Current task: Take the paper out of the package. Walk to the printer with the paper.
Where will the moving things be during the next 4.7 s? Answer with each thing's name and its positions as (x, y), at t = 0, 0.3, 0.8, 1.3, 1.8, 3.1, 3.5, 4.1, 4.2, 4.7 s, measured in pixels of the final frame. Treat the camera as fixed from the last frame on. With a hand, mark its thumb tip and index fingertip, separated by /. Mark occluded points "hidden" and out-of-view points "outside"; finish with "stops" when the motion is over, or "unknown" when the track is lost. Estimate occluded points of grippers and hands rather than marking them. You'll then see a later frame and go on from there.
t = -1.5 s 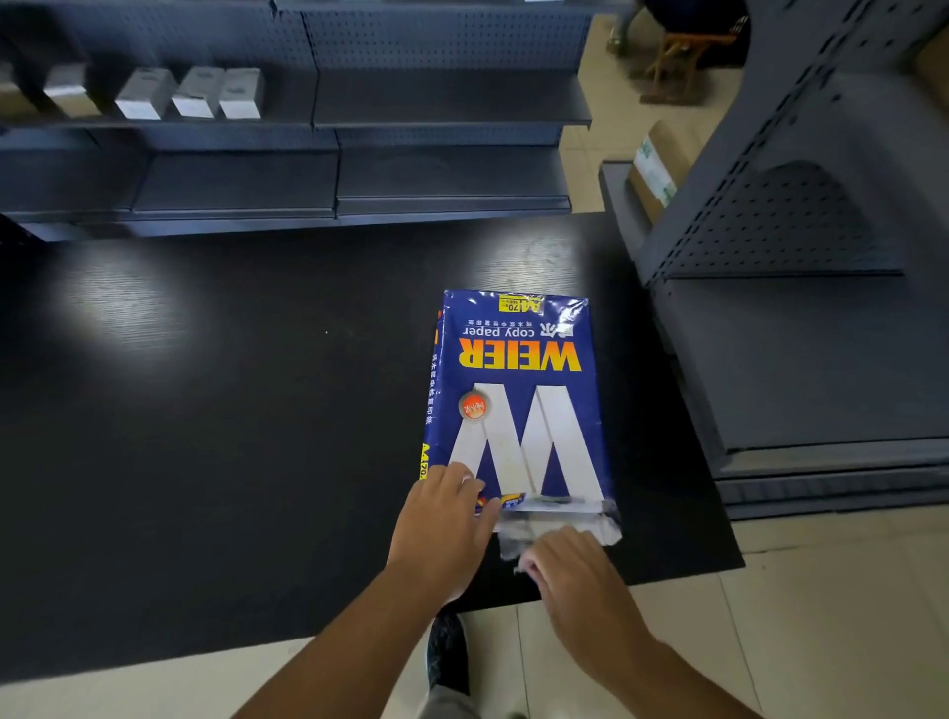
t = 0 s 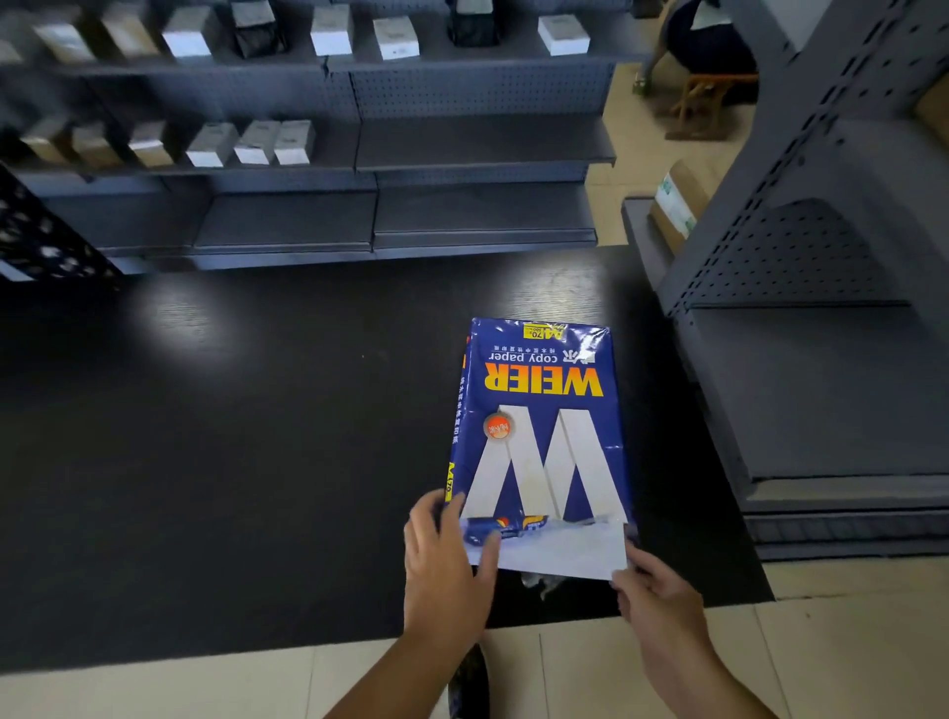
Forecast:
stack of white paper: (556, 550) (550, 624) outside outside hidden outside hidden outside outside outside
left hand: (499, 533)/(466, 491) (472, 589)/(451, 546) outside outside unknown
right hand: (616, 584)/(615, 550) (614, 688)/(614, 682) outside outside unknown

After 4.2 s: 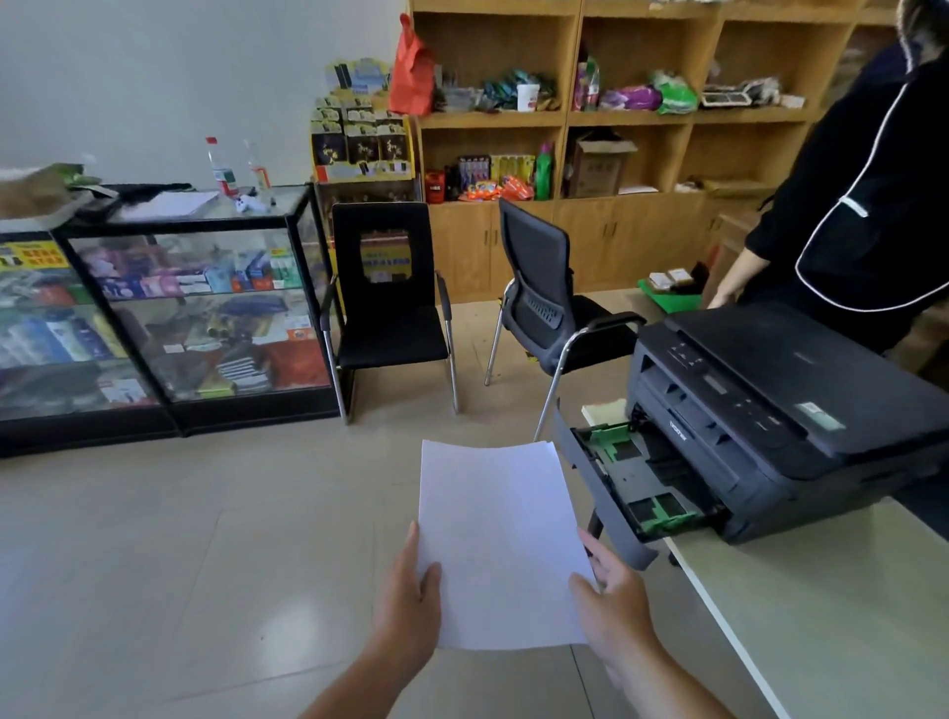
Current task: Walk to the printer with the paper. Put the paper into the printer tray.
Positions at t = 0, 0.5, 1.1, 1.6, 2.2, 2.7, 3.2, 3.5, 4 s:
stack of white paper: (498, 544) (490, 453) (577, 455) (605, 462) (608, 451) (619, 450) (631, 456) (640, 461) (639, 458)
left hand: (433, 567)/(422, 518) (447, 453)/(435, 443) (535, 431)/(545, 408) (571, 429)/(587, 415) (577, 427)/(595, 421) (592, 425)/(607, 423) (598, 421)/(607, 424) (588, 417)/(604, 411) (598, 412)/(614, 407)
right hand: (583, 587)/(578, 536) (550, 493)/(542, 451) (603, 509)/(619, 482) (614, 516)/(635, 505) (609, 488)/(638, 496) (628, 495)/(649, 489) (651, 501)/(673, 507) (669, 498)/(695, 495) (670, 495)/(695, 507)

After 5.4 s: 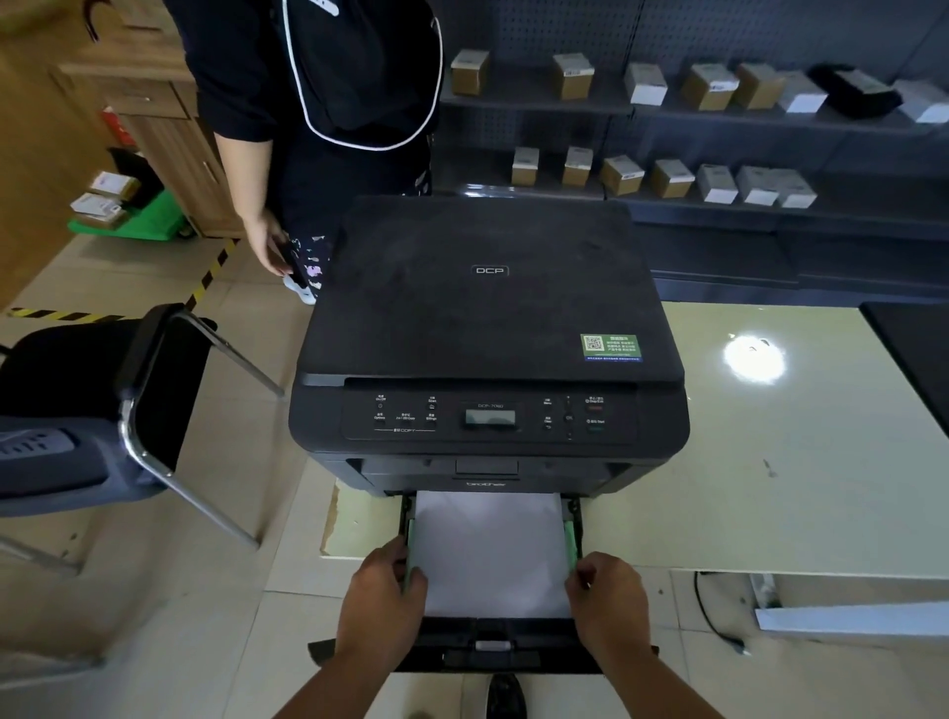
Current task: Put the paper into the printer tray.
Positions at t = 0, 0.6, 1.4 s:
black printer paper tray: (489, 586) (486, 599) (484, 518)
left hand: (417, 570)/(419, 544) (413, 620)/(403, 626) (460, 587)/(449, 526)
right hand: (577, 574)/(571, 584) outside (525, 590)/(527, 523)

